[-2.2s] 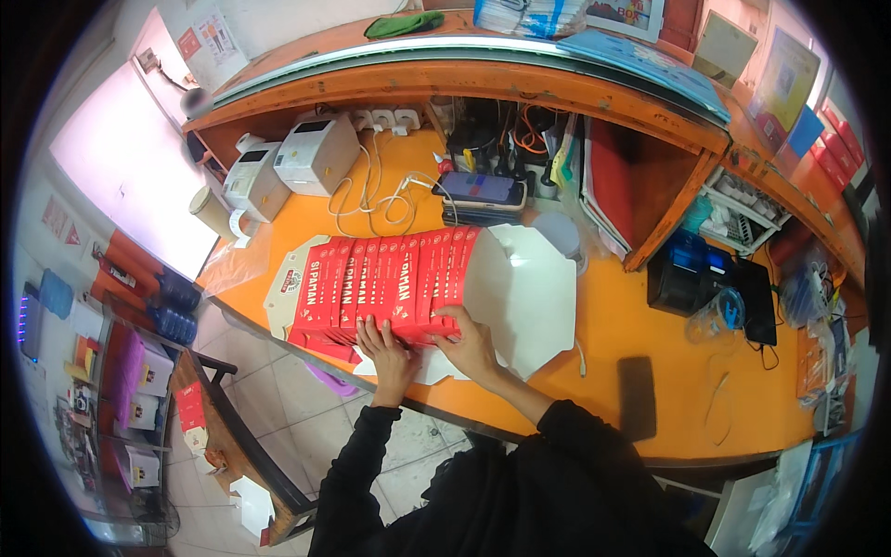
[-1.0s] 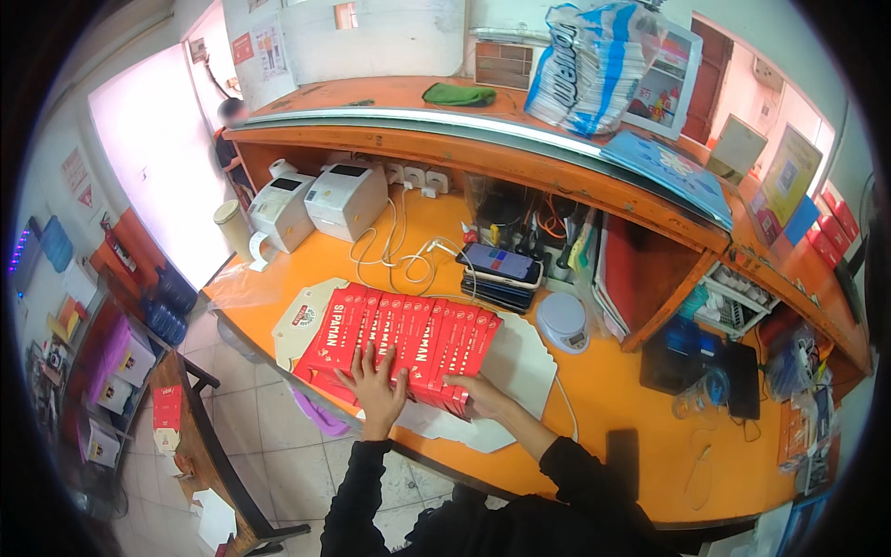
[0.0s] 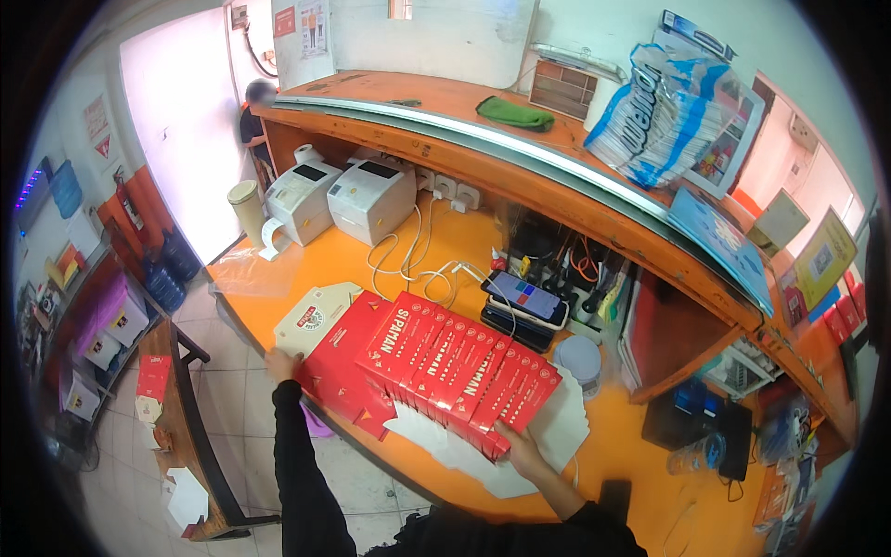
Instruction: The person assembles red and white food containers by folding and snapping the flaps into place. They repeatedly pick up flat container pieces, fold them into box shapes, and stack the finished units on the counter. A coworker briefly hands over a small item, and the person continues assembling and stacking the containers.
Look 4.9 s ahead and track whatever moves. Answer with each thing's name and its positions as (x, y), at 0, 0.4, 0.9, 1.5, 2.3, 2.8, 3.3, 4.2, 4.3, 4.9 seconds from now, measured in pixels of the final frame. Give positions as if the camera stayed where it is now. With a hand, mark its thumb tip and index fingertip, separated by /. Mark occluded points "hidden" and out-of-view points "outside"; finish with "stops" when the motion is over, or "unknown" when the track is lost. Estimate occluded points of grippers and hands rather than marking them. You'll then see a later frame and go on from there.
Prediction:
red and white food container: (338, 355) (331, 351) (396, 303) (425, 416) (684, 453) (662, 451) (660, 440) (711, 475) (726, 484) (772, 428)
left hand: (299, 352)/(278, 340) (268, 315)/(262, 316) (220, 292)/(218, 303) (384, 241)/(395, 275) (509, 314)/(540, 323) (641, 432)/(658, 422) (665, 477)/(679, 456) (700, 503)/(714, 479) (715, 505)/(730, 477) (717, 498)/(736, 483)
right hand: (497, 421)/(496, 407) (497, 422)/(498, 406) (551, 394)/(538, 380) (569, 387)/(569, 363) (726, 474)/(740, 453) (661, 535)/(676, 516) (666, 486)/(686, 467) (727, 497)/(740, 487) (739, 498)/(755, 483) (823, 441)/(811, 410)

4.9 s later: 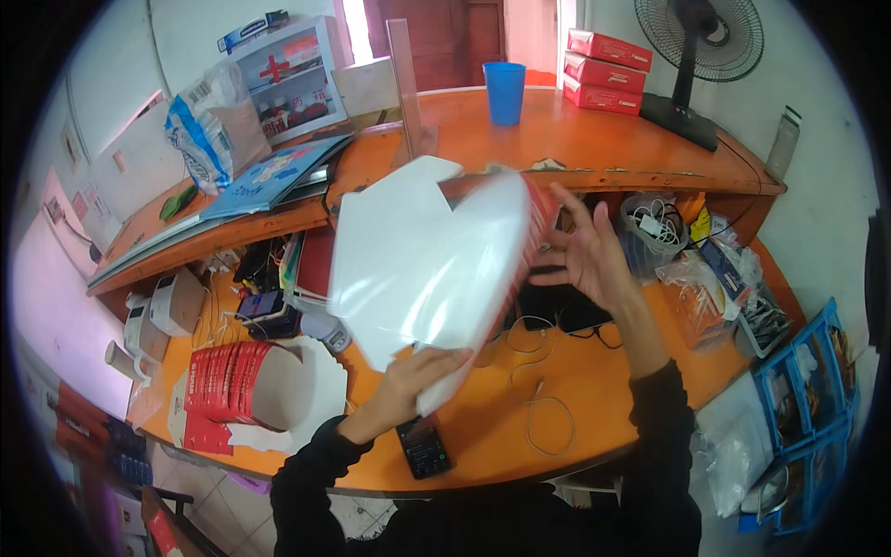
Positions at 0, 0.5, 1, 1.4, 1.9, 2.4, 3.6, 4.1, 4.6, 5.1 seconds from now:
red and white food container: (434, 276) (433, 285) (470, 354) (442, 318) (389, 324) (387, 348) (412, 459) (414, 475) (403, 471) (352, 436)
left hand: (449, 383)/(460, 357) (430, 322)/(439, 305) (446, 314)/(463, 290) (464, 351)/(476, 325) (469, 380)/(471, 345) (473, 367)/(468, 336) (353, 457)/(359, 442) (365, 488)/(374, 469) (346, 479)/(353, 471) (321, 451)/(298, 426)
right hand: (576, 228)/(536, 208) (446, 403)/(459, 392) (517, 427)/(545, 374) (469, 376)/(475, 341) (461, 401)/(461, 350) (469, 381)/(454, 374) (451, 430)/(435, 408) (451, 435)/(433, 425) (434, 423)/(419, 416) (389, 402)/(375, 358)

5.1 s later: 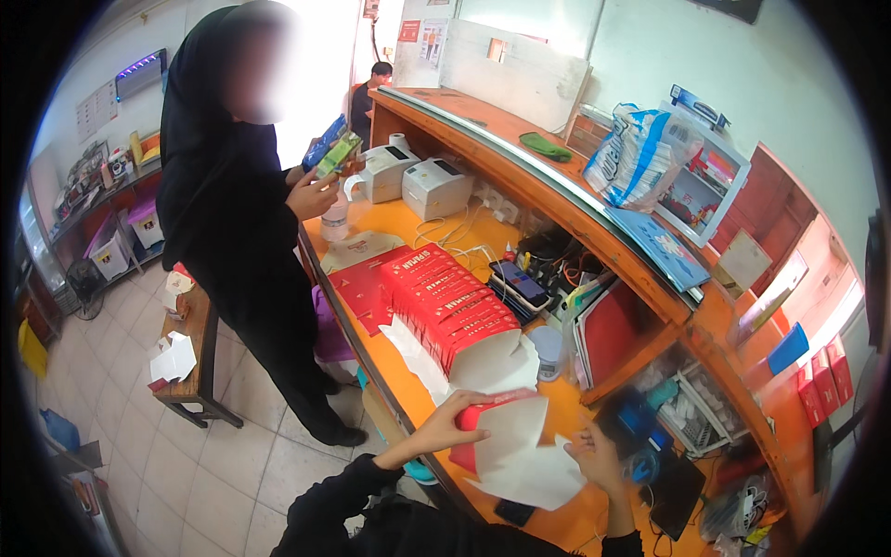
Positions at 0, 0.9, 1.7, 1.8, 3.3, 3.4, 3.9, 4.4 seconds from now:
red and white food container: (512, 448) (540, 457) (573, 454) (577, 454) (489, 367) (488, 351) stops
small green drink carton: (337, 156) (337, 156) (498, 452) (500, 449) (578, 408) stops
left hand: (486, 437)/(490, 402) (519, 478)/(522, 453) (479, 471)/(492, 443) (482, 471)/(492, 442) (445, 364)/(467, 335) stops
right hand: (560, 455)/(579, 418) (502, 480)/(523, 443) (549, 484)/(567, 461) (554, 484)/(573, 462) (449, 393)/(454, 375) (451, 379)/(457, 364) (455, 368)/(462, 355) (450, 382)/(455, 371)

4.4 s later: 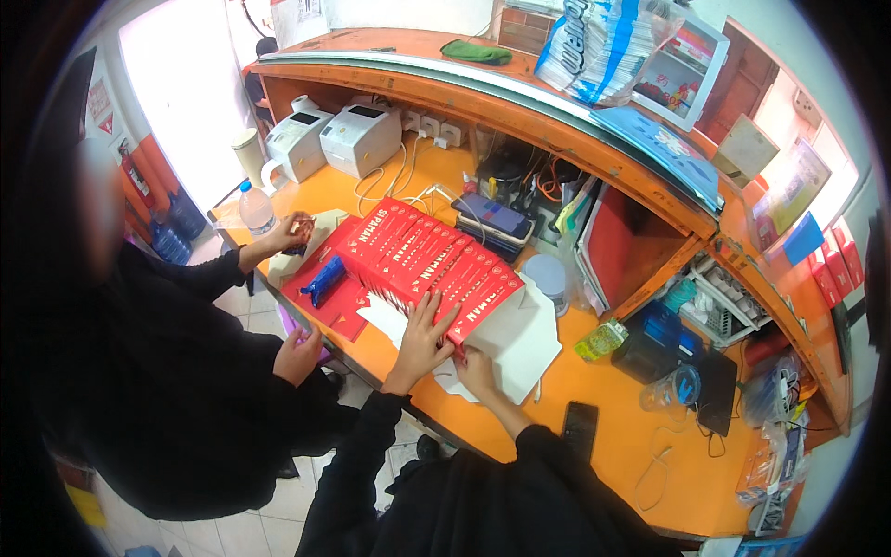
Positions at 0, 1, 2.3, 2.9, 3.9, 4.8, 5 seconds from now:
stack of nested red containers: (427, 270) (433, 271) (432, 268) (460, 291) (682, 463) stops
red and white food container: (487, 306) (499, 310) (505, 292) hidden hidden hidden hidden
red and white food container: (323, 276) (323, 276) (316, 271) (338, 246) (539, 370) (725, 462) (743, 473)
left hand: (449, 341)/(458, 305) (361, 330)/(355, 325) (349, 313)/(346, 314) (303, 245)/(302, 246) (536, 396)/(511, 458) (640, 428)/(649, 405) (656, 428)/(663, 399)
right hand: (456, 354)/(457, 340) (468, 375)/(481, 353) (468, 316)/(478, 307) (508, 357)/(520, 340) (590, 393)/(552, 373) (687, 503)/(698, 481) (723, 480)/(736, 448)

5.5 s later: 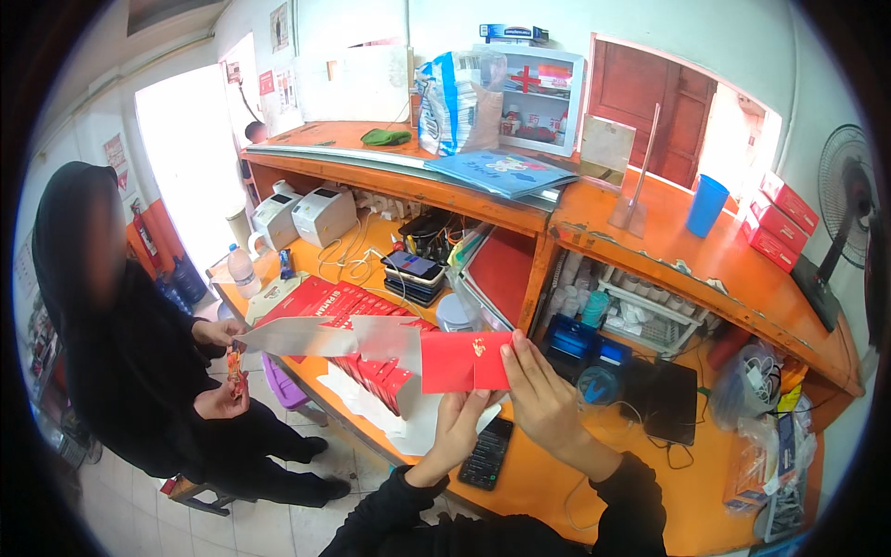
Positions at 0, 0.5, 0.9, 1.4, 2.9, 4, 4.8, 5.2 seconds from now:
red and white food container: (439, 358) (466, 326) (468, 437) (437, 437) (506, 399) (506, 374) (503, 400) (515, 485)
left hand: (483, 384)/(488, 355) (520, 390)/(513, 360) (524, 435)/(516, 387) (499, 465)/(482, 386) (512, 357)/(537, 337) (549, 434)/(552, 412) (569, 432)/(579, 406) (471, 451)/(477, 407)
right hand: (509, 382)/(503, 348) (495, 389)/(508, 344) (533, 431)/(521, 415) (512, 426)/(506, 417) (516, 487)/(535, 449) (573, 447)/(587, 438) (563, 430)/(582, 386) (565, 460)/(568, 412)

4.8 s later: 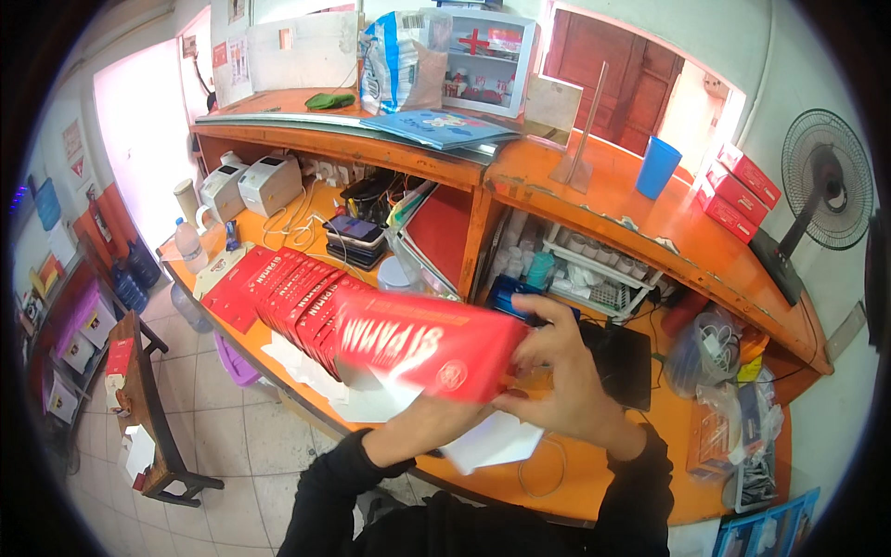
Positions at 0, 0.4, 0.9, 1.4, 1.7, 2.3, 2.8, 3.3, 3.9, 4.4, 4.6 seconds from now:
red and white food container: (432, 355) (461, 451) (455, 451) (394, 365) (382, 358) (377, 351) (380, 339) (377, 338) (388, 336) (385, 331) (383, 330)
left hand: (508, 392)/(517, 362) (411, 415)/(416, 369) (377, 441)/(395, 402) (344, 382)/(351, 340) (340, 383)/(351, 341) (340, 377)/(351, 339) (327, 374)/(338, 343) (259, 336)/(258, 322) (259, 303)/(256, 289) (303, 337)/(309, 305) (301, 339)/(308, 304)
right hand: (498, 389)/(514, 338) (512, 424)/(513, 374) (473, 402)/(459, 384) (416, 334)/(423, 322) (364, 402)/(365, 380) (350, 383)/(356, 370) (351, 396)/(353, 381) (329, 363)/(369, 342) (347, 367)/(369, 348) (340, 363)/(358, 348) (337, 362)/(355, 349)

